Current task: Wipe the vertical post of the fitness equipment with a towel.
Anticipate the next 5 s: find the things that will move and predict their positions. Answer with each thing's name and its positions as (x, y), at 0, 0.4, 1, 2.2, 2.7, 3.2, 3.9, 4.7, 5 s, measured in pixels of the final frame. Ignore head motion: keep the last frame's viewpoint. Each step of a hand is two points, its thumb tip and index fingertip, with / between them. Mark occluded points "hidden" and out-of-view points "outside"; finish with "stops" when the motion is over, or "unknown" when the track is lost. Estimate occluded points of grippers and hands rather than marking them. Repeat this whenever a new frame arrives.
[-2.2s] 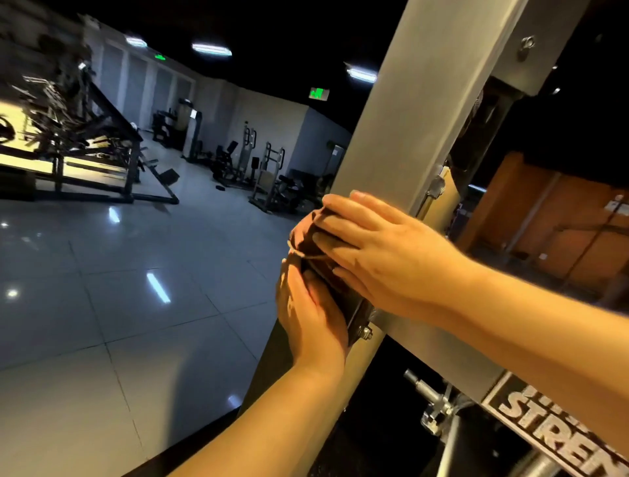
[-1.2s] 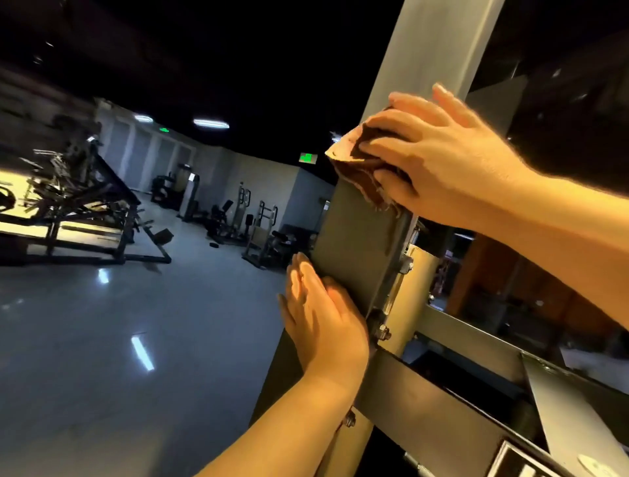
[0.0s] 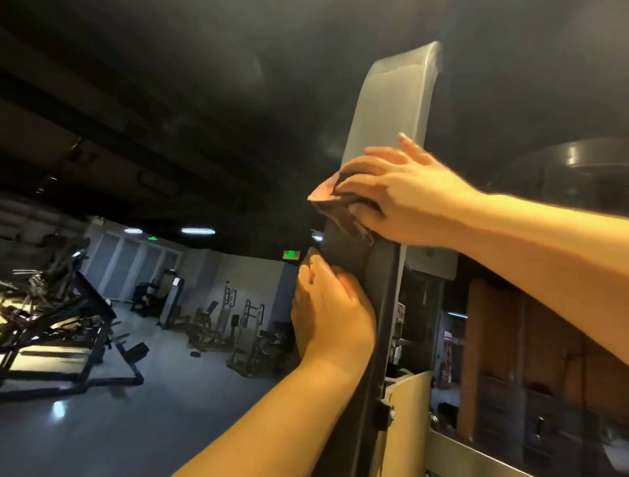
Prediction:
small reddish-brown towel: (336, 202) (334, 178) (343, 178) outside outside outside outside outside outside
left hand: (332, 266)/(324, 252) (339, 238)/(330, 234) (339, 260)/(315, 222) outside outside outside outside outside outside
right hand: (352, 204)/(333, 190) (342, 176)/(330, 160) (351, 195)/(342, 184) outside outside outside outside outside outside

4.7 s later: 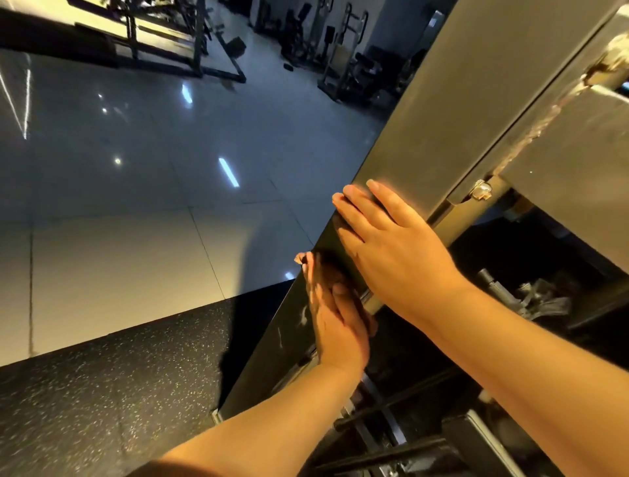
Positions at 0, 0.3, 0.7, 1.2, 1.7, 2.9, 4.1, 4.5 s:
small reddish-brown towel: (324, 273) (309, 287) (302, 307) (301, 300) (301, 293) (290, 315) (276, 344) (280, 324)
left hand: (333, 274)/(311, 252) (315, 278)/(294, 267) (304, 294)/(292, 289) (305, 275)/(287, 282) (315, 286)/(292, 270) (295, 331)/(280, 302) (290, 360)/(277, 343) (294, 337)/(282, 315)
right hand: (346, 254)/(331, 213) (347, 257)/(332, 215) (341, 263)/(330, 225) (341, 270)/(324, 230) (338, 280)/(324, 236) (307, 292)/(312, 258) (294, 315)/(300, 282) (293, 318)/(298, 287)

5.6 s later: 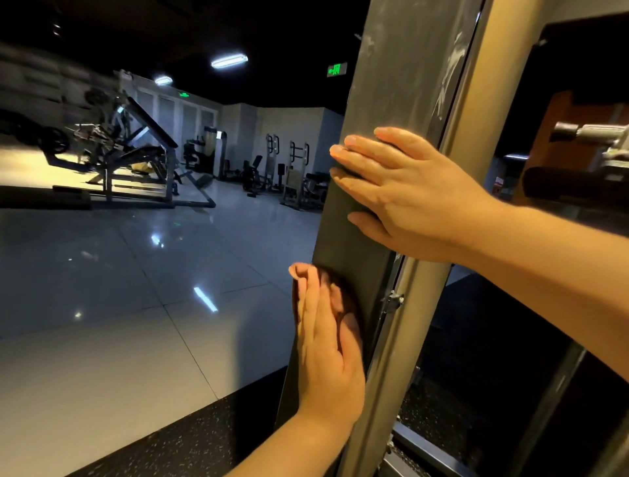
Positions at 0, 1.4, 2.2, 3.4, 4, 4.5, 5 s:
small reddish-brown towel: (319, 287) (313, 318) (295, 387) (295, 371) (288, 367) (291, 367) (293, 367)
left hand: (338, 316)/(307, 271) (335, 334)/(299, 299) (301, 386)/(276, 361) (301, 369)/(274, 359) (287, 404)/(273, 367) unknown
right hand: (354, 207)/(344, 162) (344, 240)/(335, 191) (339, 252)/(334, 198) (322, 328)/(317, 281) (320, 384)/(310, 361) unknown

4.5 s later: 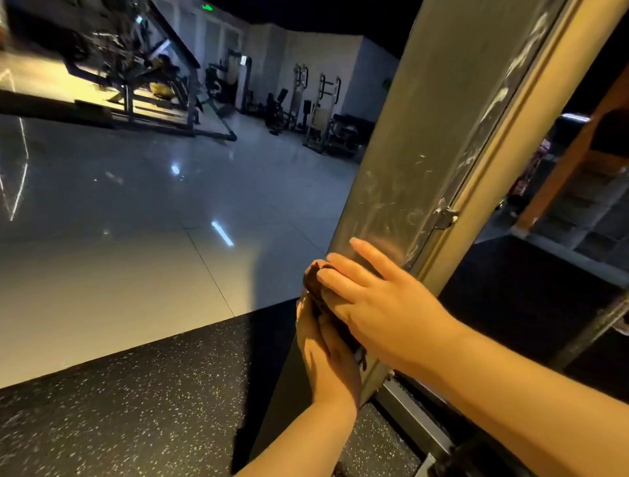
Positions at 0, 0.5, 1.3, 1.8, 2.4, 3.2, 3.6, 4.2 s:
small reddish-brown towel: (323, 275) (325, 276) (353, 178) (359, 158) (372, 153) outside outside outside

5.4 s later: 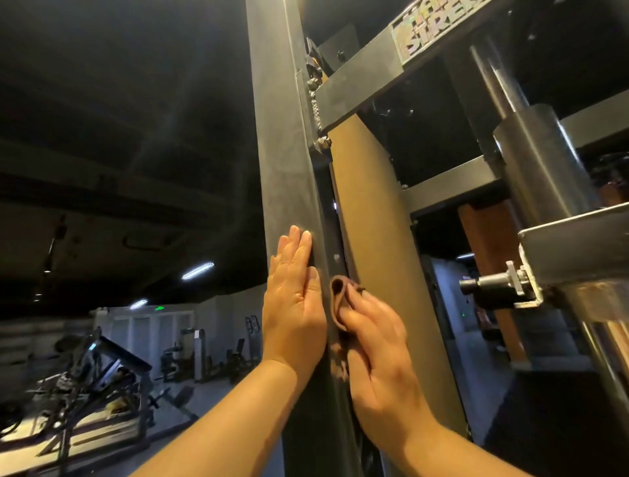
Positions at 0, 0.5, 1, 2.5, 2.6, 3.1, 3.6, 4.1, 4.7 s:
small reddish-brown towel: (340, 307) (342, 311) (339, 286) (343, 318) (342, 313) (348, 324) (346, 354) (352, 395) outside
left hand: (313, 272)/(307, 232) (315, 295)/(308, 254) (316, 296)/(310, 254) (316, 327)/(309, 283) (319, 335)/(311, 292) (321, 352)/(310, 305) (321, 356)/(310, 310) (326, 378)/(313, 330) (328, 418)/(316, 364)
right hand: (345, 344)/(331, 299) (348, 345)/(336, 295) (347, 311)/(335, 262) (351, 344)/(341, 295) (350, 335)/(339, 293) (352, 354)/(347, 312) (351, 396)/(346, 340) (355, 438)/(347, 376) outside/(370, 467)

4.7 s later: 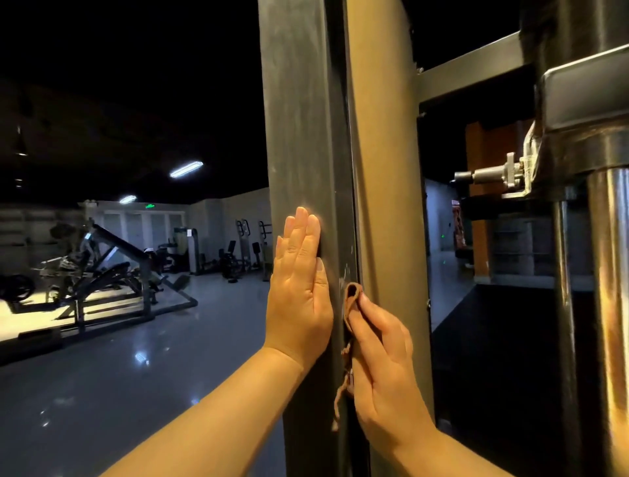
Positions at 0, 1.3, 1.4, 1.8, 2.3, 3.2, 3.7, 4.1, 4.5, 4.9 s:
small reddish-brown towel: (350, 317) (347, 261) (349, 303) (350, 288) (343, 322) (343, 331) (348, 348) (342, 316) (349, 349) (348, 260)
left hand: (316, 262)/(310, 218) (317, 278)/(308, 238) (316, 279)/(309, 239) (316, 281)/(308, 239) (316, 288)/(311, 247) (317, 302)/(310, 261) (316, 310)/(309, 269) (316, 310)/(308, 271) (315, 313)/(308, 273) (315, 317)/(309, 275)
right hand: (350, 351)/(350, 294) (348, 289)/(349, 249) (350, 323)/(350, 282) (354, 303)/(349, 267) (350, 348)/(346, 301) (344, 360)/(346, 311) (352, 376)/(350, 322) (346, 343)/(346, 293) (344, 371)/(341, 327) (354, 273)/(349, 233)

